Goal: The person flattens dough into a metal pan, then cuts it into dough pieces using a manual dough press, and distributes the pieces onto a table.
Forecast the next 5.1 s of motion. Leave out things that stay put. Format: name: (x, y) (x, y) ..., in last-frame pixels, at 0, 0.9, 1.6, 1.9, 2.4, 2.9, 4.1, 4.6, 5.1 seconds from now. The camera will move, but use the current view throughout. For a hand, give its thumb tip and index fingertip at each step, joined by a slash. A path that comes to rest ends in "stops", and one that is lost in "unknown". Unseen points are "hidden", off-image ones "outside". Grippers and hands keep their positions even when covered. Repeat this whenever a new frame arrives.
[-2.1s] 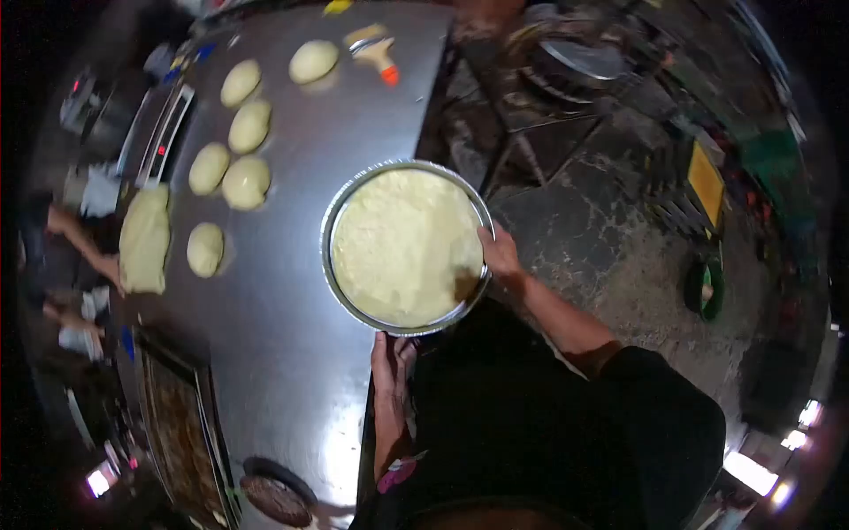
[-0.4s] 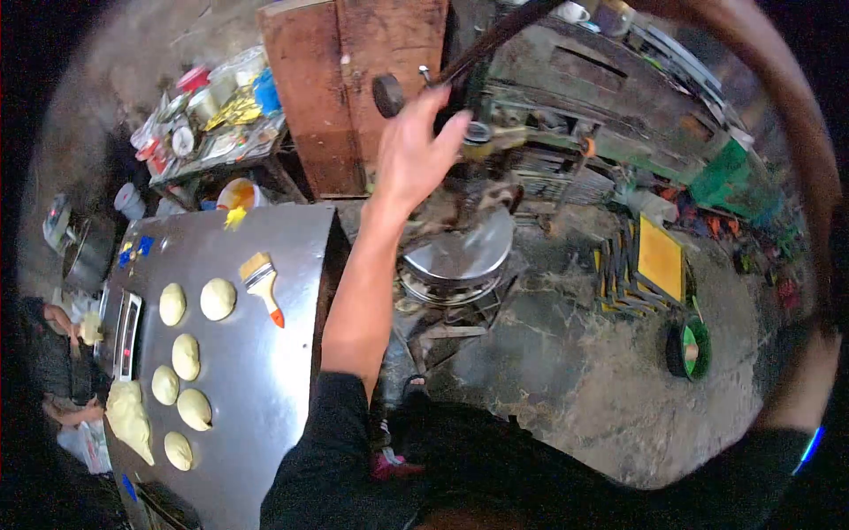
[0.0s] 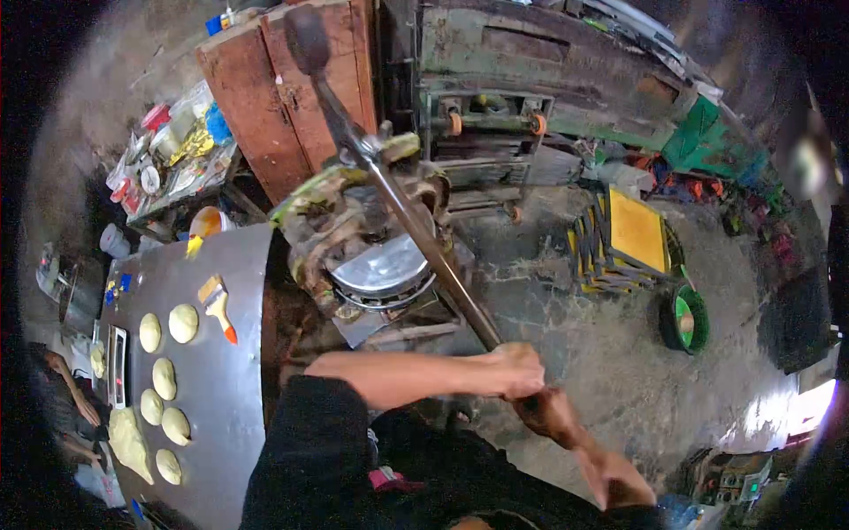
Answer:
round metal pan with handle: (385, 289) (385, 289) (385, 289) (385, 289) (385, 289) (385, 289) (440, 399) (362, 417) hidden
flat dough round, cut into pieces: hidden hidden hidden hidden hidden hidden (440, 405) (355, 417) hidden
long metal dough press lever: (405, 215) (445, 267) (406, 241) (418, 245) (363, 176) (302, 101) hidden hidden hidden
left hand: (517, 387)/(511, 386) (444, 241)/(445, 209) (506, 374)/(502, 371) (501, 371)/(499, 366) unknown
right hand: (519, 405)/(524, 388) (518, 412)/(531, 390) (507, 395)/(520, 373) (503, 393)/(511, 370) unknown

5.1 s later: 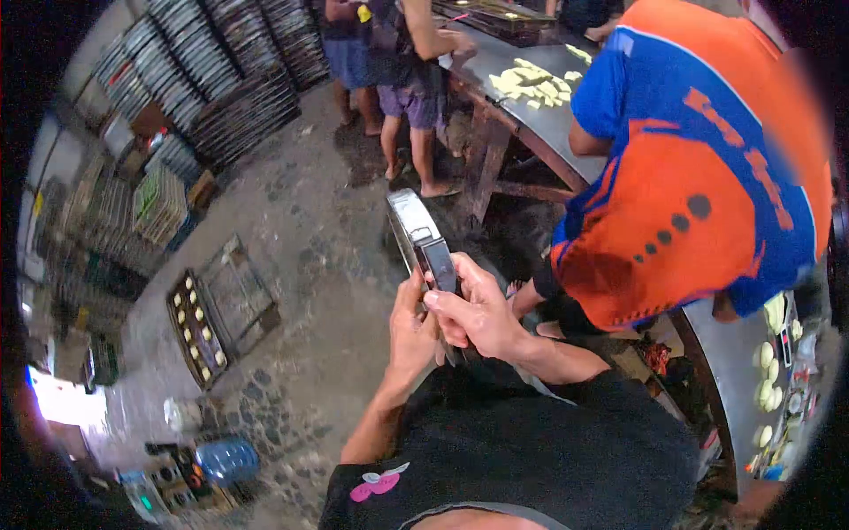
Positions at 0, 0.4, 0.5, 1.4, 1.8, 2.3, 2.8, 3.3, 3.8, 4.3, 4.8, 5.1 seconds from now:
round metal pan with handle: (419, 258) (464, 94) (474, 81) (575, 114) (579, 118) (584, 116) (595, 87) (618, 85) (619, 108) (661, 116) (637, 115) (602, 133)
flat dough round, cut into pieces: (405, 252) (452, 109) (464, 98) hidden hidden hidden (549, 139) (603, 143) (591, 141) (597, 146) stops
left hand: (443, 298)/(425, 263) (480, 137)/(478, 115) (482, 122)/(483, 104) (546, 120)/(547, 125) (537, 123)/(542, 119) (574, 125)/(581, 125) (590, 119)/(596, 121) (616, 125)/(615, 130) (608, 142)/(610, 143) (560, 99)/(562, 101) (574, 92)/(577, 91) (562, 90)/(563, 91)
right hand: (433, 293)/(436, 278) (475, 96)/(479, 96) (480, 82)/(483, 82) (528, 102)/(533, 100) (533, 99)/(539, 99) (543, 90)/(548, 93) (564, 76)/(570, 83) (621, 74)/(627, 79) (599, 102)/(607, 103) (659, 104)/(660, 110) (644, 85)/(642, 97) (621, 87)/(622, 107)

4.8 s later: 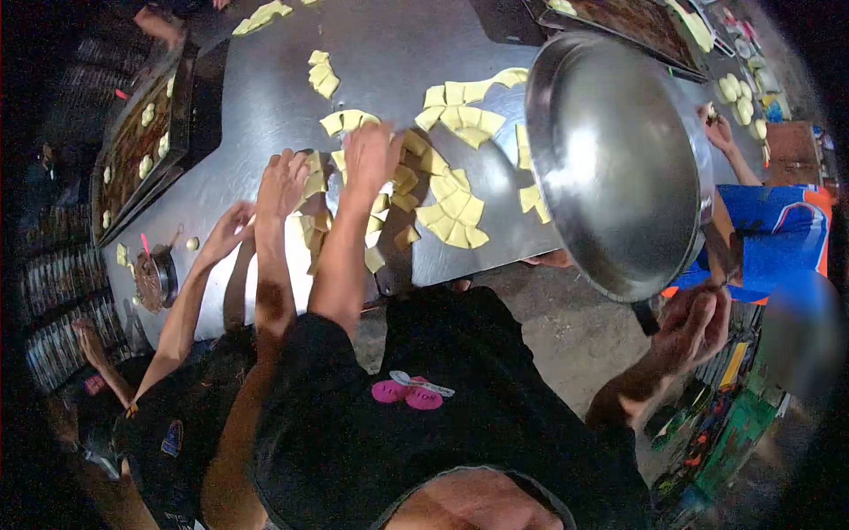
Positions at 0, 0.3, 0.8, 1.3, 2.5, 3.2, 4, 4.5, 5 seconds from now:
round metal pan with handle: (618, 166) (596, 266) (608, 379) (681, 397) (752, 187) (722, 152) (732, 139) stops
wooden pastry brush with orange tip: hidden hidden hidden hidden (798, 177) (784, 151) (771, 128) (777, 167) (769, 152)
left hand: (402, 138)/(396, 127) (392, 169)/(391, 162) (578, 254)/(576, 242) (674, 350)/(673, 365) (761, 193)/(750, 180) (724, 157)/(716, 150) (728, 135)/(722, 129) stops
right hand: (712, 292)/(699, 290) (687, 387)/(682, 373) (634, 430)/(637, 425) (692, 458)/(690, 454) (765, 203)/(761, 207) (774, 157)/(774, 153) (750, 145)/(747, 144) (765, 169)/(763, 167) (758, 152)/(756, 149)

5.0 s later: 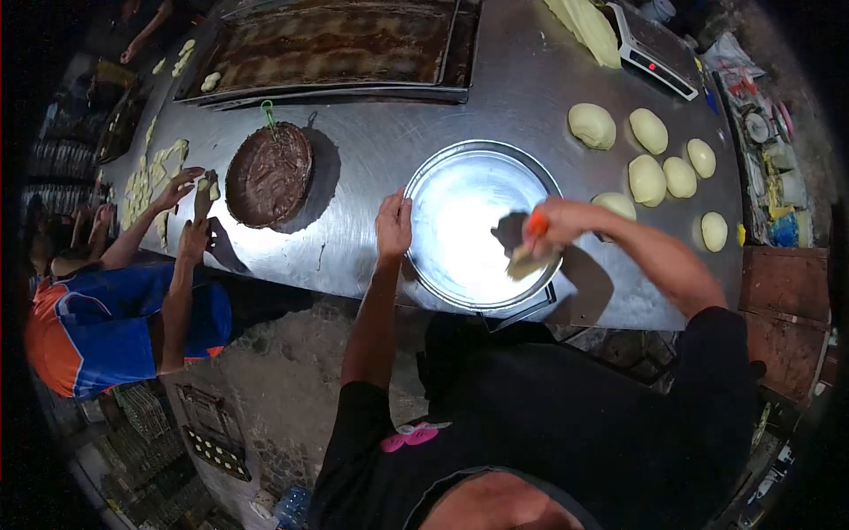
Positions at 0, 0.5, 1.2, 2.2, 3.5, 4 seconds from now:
round metal pan with handle: (482, 225) (483, 227) (468, 210) stops
wooden pastry brush with orange tip: (531, 245) (533, 247) (711, 229) (716, 281) stops
pale dough ball: (646, 180) (646, 180) (646, 180) (633, 277) (642, 279) (646, 281)
left hand: (406, 201)/(404, 188) (405, 198)/(401, 187) (637, 176)/(635, 160) (660, 269)/(658, 248) (633, 312)/(649, 286) (643, 345)/(659, 315)
right hand: (529, 246)/(528, 240) (533, 264)/(534, 254) (704, 245)/(708, 240) (670, 284)/(664, 282) (658, 310)/(667, 288) (654, 255)/(664, 234)

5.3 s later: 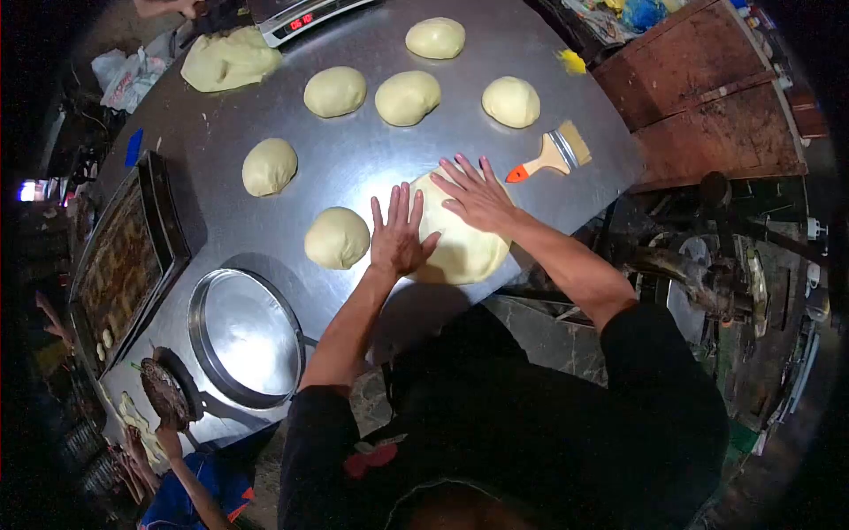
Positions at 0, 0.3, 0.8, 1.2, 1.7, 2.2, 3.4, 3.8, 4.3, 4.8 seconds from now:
round metal pan with handle: (247, 337) (247, 337) (247, 337) (247, 337) (247, 337) (247, 337) (247, 337) (283, 374) (287, 365) (296, 361)
pale dough ball: (454, 228) (452, 229) (458, 234) (459, 230) (463, 230) (453, 250) (261, 373) (279, 376) (283, 367) (290, 362)
left hand: (437, 231)/(416, 187) (429, 252)/(419, 215) (445, 239)/(433, 210) (439, 238)/(430, 199) (440, 188)/(434, 176) (435, 248)/(434, 235) (286, 387)/(266, 370) (275, 371)/(255, 352) (275, 355)/(249, 333) (287, 367)/(261, 344)
right hand: (450, 207)/(439, 178) (477, 219)/(468, 193) (448, 226)/(446, 203) (469, 223)/(460, 194) (494, 191)/(494, 183) (484, 248)/(480, 223) (231, 352)/(230, 332) (250, 350)/(251, 324) (277, 348)/(275, 315) (279, 342)/(279, 309)

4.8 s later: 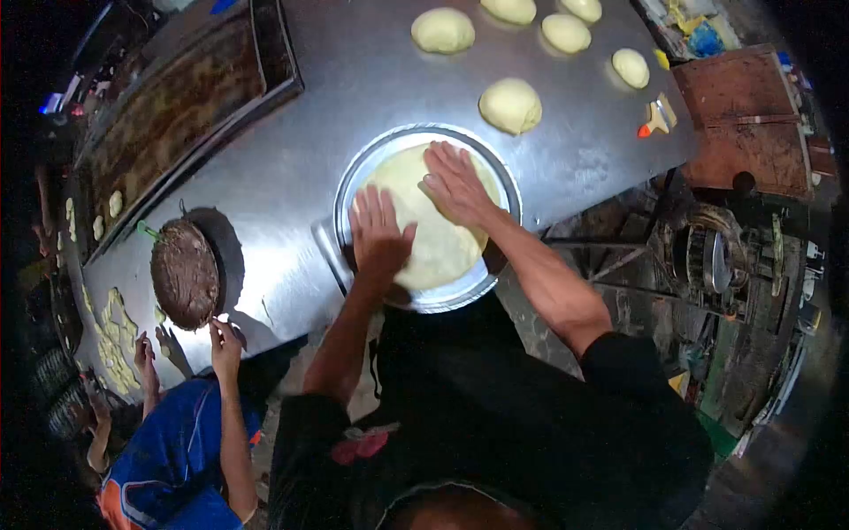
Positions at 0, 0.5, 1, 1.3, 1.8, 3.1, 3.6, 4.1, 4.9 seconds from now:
round metal pan with handle: (427, 219) (440, 222) (446, 218) (451, 227) (458, 235) (444, 236) (454, 232) (457, 236) (456, 249)
pale dough ball: (424, 216) (436, 218) (443, 216) (450, 226) (457, 236) (443, 236) (453, 232) (456, 234) (455, 247)
left hand: (411, 227)/(387, 192) (430, 205)/(419, 166) (428, 208)/(417, 172) (442, 206)/(430, 168) (440, 213)/(433, 179) (428, 201)/(421, 167) (427, 217)/(413, 183) (442, 212)/(432, 177) (441, 219)/(434, 185)
right hand: (425, 186)/(434, 151) (435, 193)/(448, 161) (448, 191)/(454, 159) (447, 196)/(456, 163) (461, 195)/(465, 166) (443, 200)/(457, 162) (459, 201)/(466, 169) (461, 197)/(473, 165) (463, 219)/(476, 181)

